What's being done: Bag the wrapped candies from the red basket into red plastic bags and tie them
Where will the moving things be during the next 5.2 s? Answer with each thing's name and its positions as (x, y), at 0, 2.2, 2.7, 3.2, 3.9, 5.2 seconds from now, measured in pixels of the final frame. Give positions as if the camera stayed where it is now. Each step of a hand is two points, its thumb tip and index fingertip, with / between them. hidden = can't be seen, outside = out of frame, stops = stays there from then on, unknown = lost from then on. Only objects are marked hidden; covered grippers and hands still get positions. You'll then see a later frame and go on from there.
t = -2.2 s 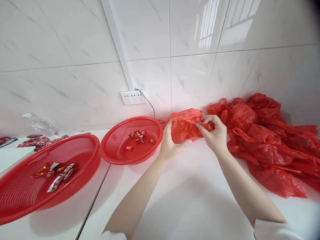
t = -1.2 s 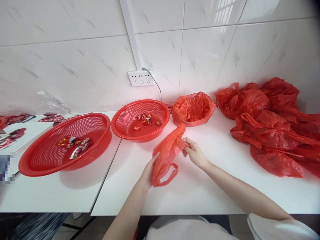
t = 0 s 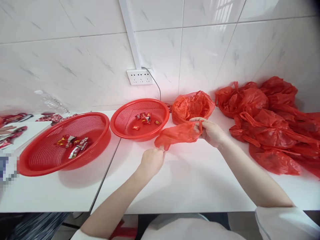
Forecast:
red plastic bag: (179, 134) (178, 155) (176, 150) (174, 149) (174, 158) (163, 144)
red plastic basket: (139, 119) (139, 119) (139, 119) (139, 119) (139, 119) (142, 110)
bunch of wrapped candies: (145, 119) (145, 119) (145, 119) (145, 119) (145, 119) (149, 111)
left hand: (167, 152)/(166, 152) (171, 158)/(176, 156) (163, 161)/(165, 154) (156, 163)/(164, 149) (158, 144)/(160, 143) (139, 138)/(141, 136)

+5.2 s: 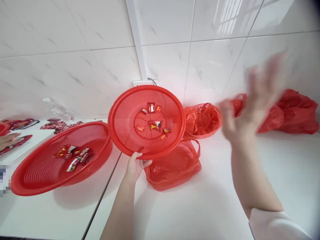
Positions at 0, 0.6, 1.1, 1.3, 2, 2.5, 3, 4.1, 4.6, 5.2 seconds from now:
red plastic basket: (147, 122) (152, 123) (147, 121) (149, 122) (155, 124) (152, 122) (146, 121) (169, 125) (163, 131) (151, 122)
bunch of wrapped candies: (154, 121) (155, 144) (155, 141) (154, 142) (167, 138) (168, 138) (157, 141) (170, 148) (167, 151) (171, 137)
left hand: (143, 154)/(145, 150) (149, 157)/(151, 152) (148, 156)/(149, 155) (150, 157)/(152, 153) (153, 158)/(156, 153) (151, 156)/(154, 151) (148, 155)/(151, 154) (158, 161)/(162, 155) (154, 161)/(159, 162) (151, 156)/(154, 153)
right hand: (203, 112)/(210, 87) (156, 158)/(156, 149) (171, 156)/(169, 158) (167, 154)/(164, 153) (178, 125)/(171, 129) (173, 134)/(172, 134) (171, 143)/(174, 150) (172, 150)/(167, 151) (171, 147)/(170, 150) (180, 137)/(178, 142)

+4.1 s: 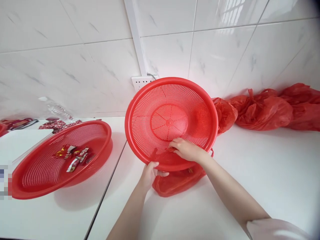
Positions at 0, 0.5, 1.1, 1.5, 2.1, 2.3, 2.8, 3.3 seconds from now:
red plastic basket: (171, 124) (165, 126) (153, 117) (149, 118) (146, 119) (151, 118) (151, 121) (142, 119)
bunch of wrapped candies: (173, 148) (169, 153) (173, 139) (182, 168) stops
left hand: (160, 162)/(164, 155) (156, 162)/(161, 162) (153, 157)/(155, 153) (150, 156)/(153, 154) (148, 157)/(150, 153) (152, 158)/(153, 150) (148, 156)/(151, 153) (144, 154)/(146, 151)
right hand: (174, 150)/(170, 151) (173, 147)/(172, 150) (183, 138)/(181, 143) (183, 156)/(182, 153) (176, 163)/(174, 154) (163, 150)/(161, 143) (174, 149)/(168, 147) (179, 142)/(179, 145)

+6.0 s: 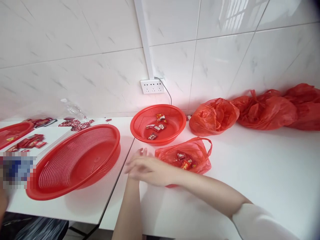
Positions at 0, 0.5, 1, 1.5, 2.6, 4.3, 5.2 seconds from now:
red plastic bag: (184, 159) (184, 159) (188, 164) (189, 145) (185, 134) (193, 143) (179, 139)
right hand: (130, 173)/(124, 172) (207, 141)/(203, 132) (174, 153)/(173, 150) (192, 110)/(188, 109) (200, 117)/(195, 118) (185, 143)/(180, 140) (191, 145)/(189, 146)

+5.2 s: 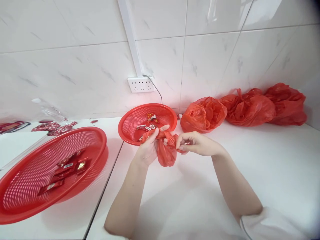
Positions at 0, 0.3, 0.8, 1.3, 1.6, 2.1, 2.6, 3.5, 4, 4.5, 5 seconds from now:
red plastic bag: (166, 148) (171, 151) (175, 152) (177, 159) (178, 164) (188, 148) (225, 151) (288, 157) stops
red plastic bag: hidden hidden hidden hidden hidden hidden hidden (206, 103) (233, 92) (168, 139) (165, 147)
left hand: (160, 128)/(168, 126) (173, 148)/(175, 139) (170, 147)/(174, 143) (178, 145)/(179, 147) (180, 155)/(184, 156) (166, 148)/(168, 153) (166, 149)/(170, 147) (170, 151)/(173, 152) (170, 144)/(173, 143) (151, 126)/(154, 122) (157, 131)/(161, 133)
right hand: (181, 149)/(179, 150) (180, 144)/(171, 129) (175, 147)/(167, 133) (179, 151)/(178, 149) (183, 143)/(185, 141) (209, 142)/(209, 142) unknown

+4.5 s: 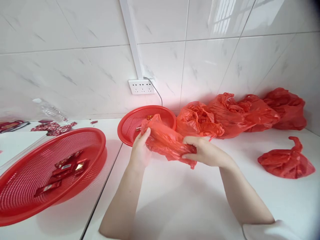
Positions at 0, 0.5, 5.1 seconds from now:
red plastic bag: (167, 141) (164, 150) (178, 170)
left hand: (150, 129)/(154, 125) (157, 134)/(160, 136) (174, 176)/(175, 159)
right hand: (185, 157)/(186, 154) (182, 152)/(172, 153) unknown

